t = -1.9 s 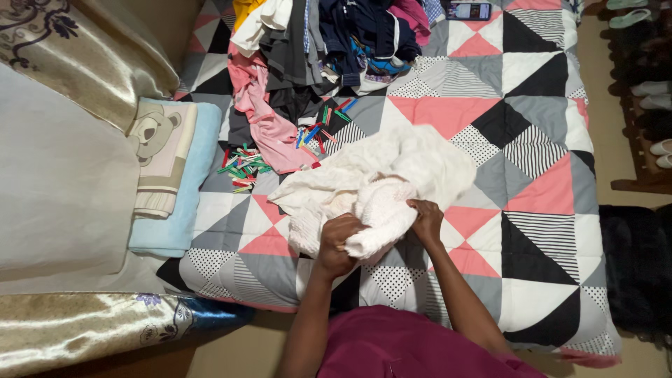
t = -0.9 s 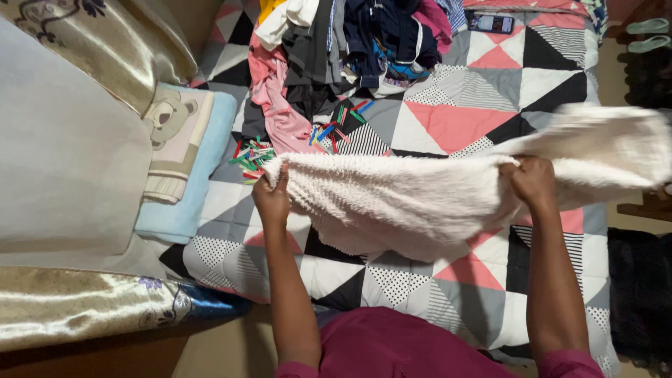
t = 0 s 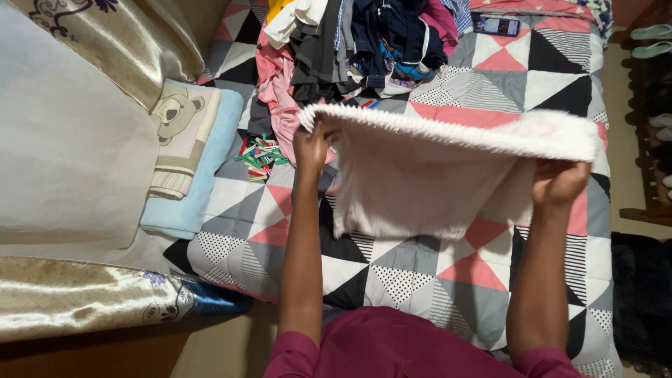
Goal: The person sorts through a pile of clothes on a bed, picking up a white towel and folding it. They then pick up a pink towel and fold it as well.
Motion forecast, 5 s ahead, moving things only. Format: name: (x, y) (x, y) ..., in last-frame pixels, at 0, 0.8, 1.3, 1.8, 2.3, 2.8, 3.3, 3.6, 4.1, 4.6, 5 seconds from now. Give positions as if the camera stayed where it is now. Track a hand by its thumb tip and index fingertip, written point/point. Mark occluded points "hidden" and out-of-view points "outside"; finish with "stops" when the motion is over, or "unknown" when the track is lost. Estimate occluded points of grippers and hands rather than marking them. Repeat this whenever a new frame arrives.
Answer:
white towel with pink flowers: (441, 163) (427, 192) (423, 202) (424, 203) (426, 205) (421, 216) (425, 206) (426, 205) (408, 189) (415, 194) (414, 190)
left hand: (320, 114)/(327, 108) (345, 238)/(335, 240) (340, 239)/(344, 236) (326, 214)/(328, 216) (345, 196)/(344, 198) (321, 192)/(321, 202) (315, 193)/(319, 196) (324, 197)/(325, 198) (315, 150)/(315, 150) (320, 199)/(313, 191) (321, 232)/(314, 231)
right hand: (586, 146)/(572, 126) (499, 229)/(515, 220) (357, 256)/(362, 254) (359, 204)/(362, 195) (360, 200)/(376, 176) (367, 190)/(377, 185) (321, 207)/(324, 191) (318, 214)/(320, 200) (336, 236)/(342, 213) (336, 232)/(339, 209) (337, 238)/(338, 214)

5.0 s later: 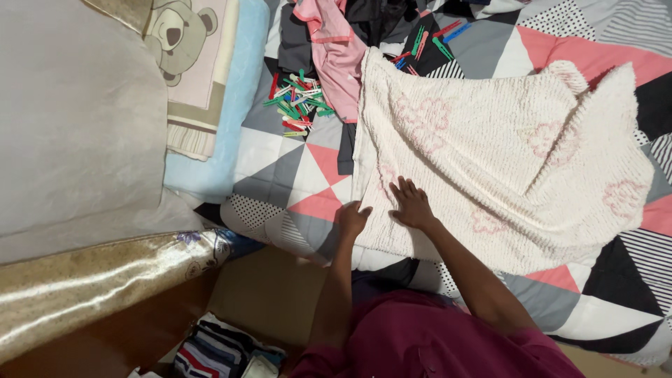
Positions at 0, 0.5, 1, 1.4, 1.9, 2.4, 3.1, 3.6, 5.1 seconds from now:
white towel with pink flowers: (499, 168) (486, 160) (481, 155) (482, 164) (471, 164) (473, 157) (451, 174) (442, 164) (489, 166)
left hand: (371, 207)/(361, 203) (357, 214)/(349, 221) (355, 229)/(348, 231) (369, 218)/(349, 211) (381, 215)/(372, 213) (408, 211)/(412, 209) (322, 208)/(322, 185) (316, 210)/(321, 191) (368, 201)/(335, 180)
right hand: (389, 214)/(392, 183) (365, 228)/(352, 202) (367, 232)/(351, 207) (385, 236)/(376, 217) (407, 248)/(405, 229) (433, 249)/(433, 244) (562, 233)/(538, 199) (534, 188)/(518, 178) (615, 241)/(617, 233)

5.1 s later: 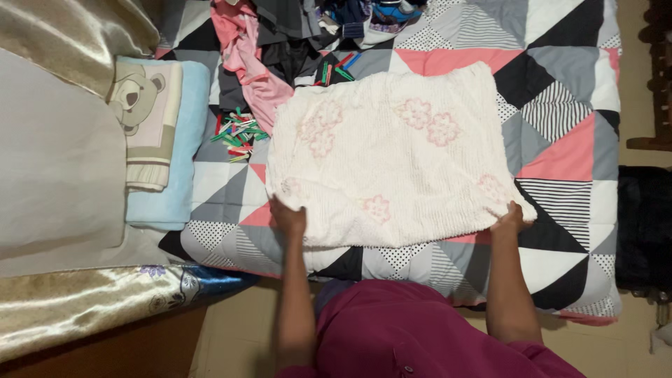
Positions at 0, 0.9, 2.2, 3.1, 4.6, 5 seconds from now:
white towel with pink flowers: (391, 158) (340, 171) (333, 183) stops
left hand: (303, 208)/(272, 196) (380, 223)/(376, 203) (346, 217)/(338, 217) (351, 226)/(340, 215) (352, 211)/(348, 185) (355, 211)/(356, 183)
right hand: (513, 195)/(517, 191) (404, 212)/(403, 209) (368, 241)/(371, 231) (371, 192)/(372, 179) (359, 205)/(360, 196) (362, 205)/(363, 199)

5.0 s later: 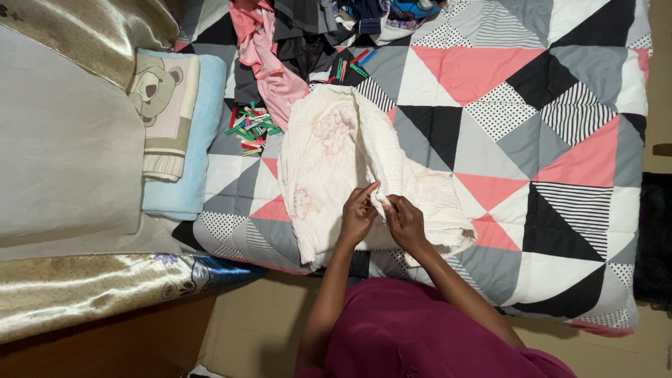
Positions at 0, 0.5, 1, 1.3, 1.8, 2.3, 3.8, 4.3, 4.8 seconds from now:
white towel with pink flowers: (357, 178) (356, 180) (351, 186) (350, 189) (362, 194) (356, 186) (398, 203) (437, 217) (450, 211)
left hand: (377, 210)/(379, 180) (397, 202)/(398, 188) (398, 180)/(402, 169) (321, 153)/(320, 144) (279, 156)/(274, 140) (395, 185)/(395, 169) (381, 191)/(388, 184) (375, 204)/(376, 196) (358, 207)/(348, 200)
right hand: (384, 204)/(387, 198) (402, 208)/(404, 189) (413, 206)/(427, 188) (419, 234)/(421, 217) (505, 206)/(509, 200) (506, 184)/(513, 175) (522, 254)/(520, 251) (633, 253)/(624, 249) outside/(669, 214)

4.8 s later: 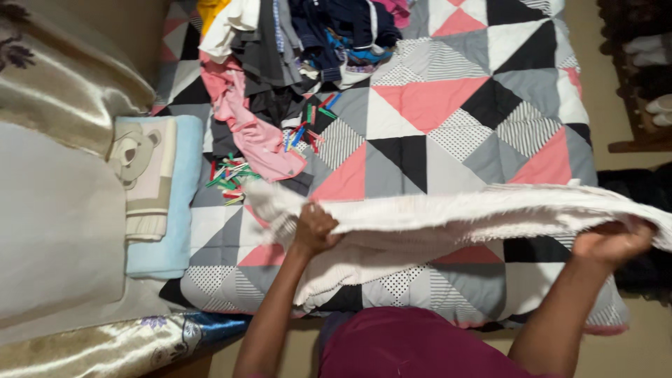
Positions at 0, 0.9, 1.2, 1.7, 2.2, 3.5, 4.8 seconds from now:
white towel with pink flowers: (430, 226) (393, 165) (407, 59) (404, 147) (417, 173) (394, 169) (409, 167)
left hand: (344, 232)/(334, 226) (265, 135)/(279, 132) (202, 100)/(211, 82) (298, 233)/(301, 217) (322, 260)/(319, 260) (302, 250)/(299, 245) (299, 248)/(293, 244)
right hand: (646, 213)/(628, 205) (560, 87)/(541, 80) (657, 20)/outside (567, 172)/(565, 165) (530, 198)/(543, 196) (335, 213)/(331, 201) (383, 262)/(370, 245)

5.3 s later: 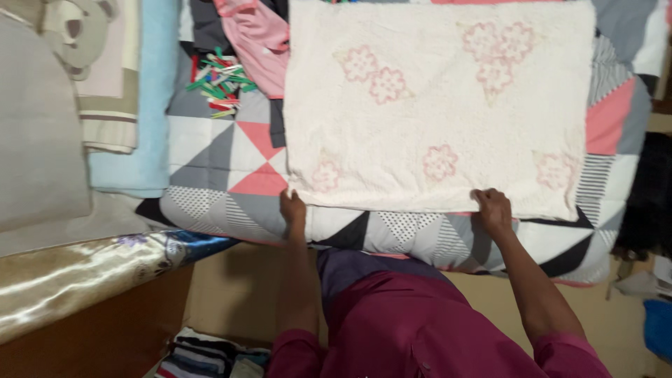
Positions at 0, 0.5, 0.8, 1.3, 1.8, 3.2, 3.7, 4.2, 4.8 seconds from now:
white towel with pink flowers: (436, 107) (431, 111) (424, 120) (422, 121) (414, 120) (463, 134) (445, 132) (445, 139) (437, 131)
left hand: (293, 185)/(284, 183) (274, 182)/(269, 180) (275, 190)/(263, 200) (344, 205)/(334, 200) (339, 201)/(333, 206) (315, 208)/(301, 208) (302, 209)/(311, 209) (297, 216)/(322, 209) (330, 210)/(319, 210)
right hand: (478, 202)/(471, 189) (464, 225)/(465, 209) (530, 210)/(543, 203) (550, 212)/(557, 214) (568, 216)/(578, 231) (470, 188)/(505, 176) (337, 236)/(324, 208) (338, 215)/(332, 191) (347, 127)/(334, 111)

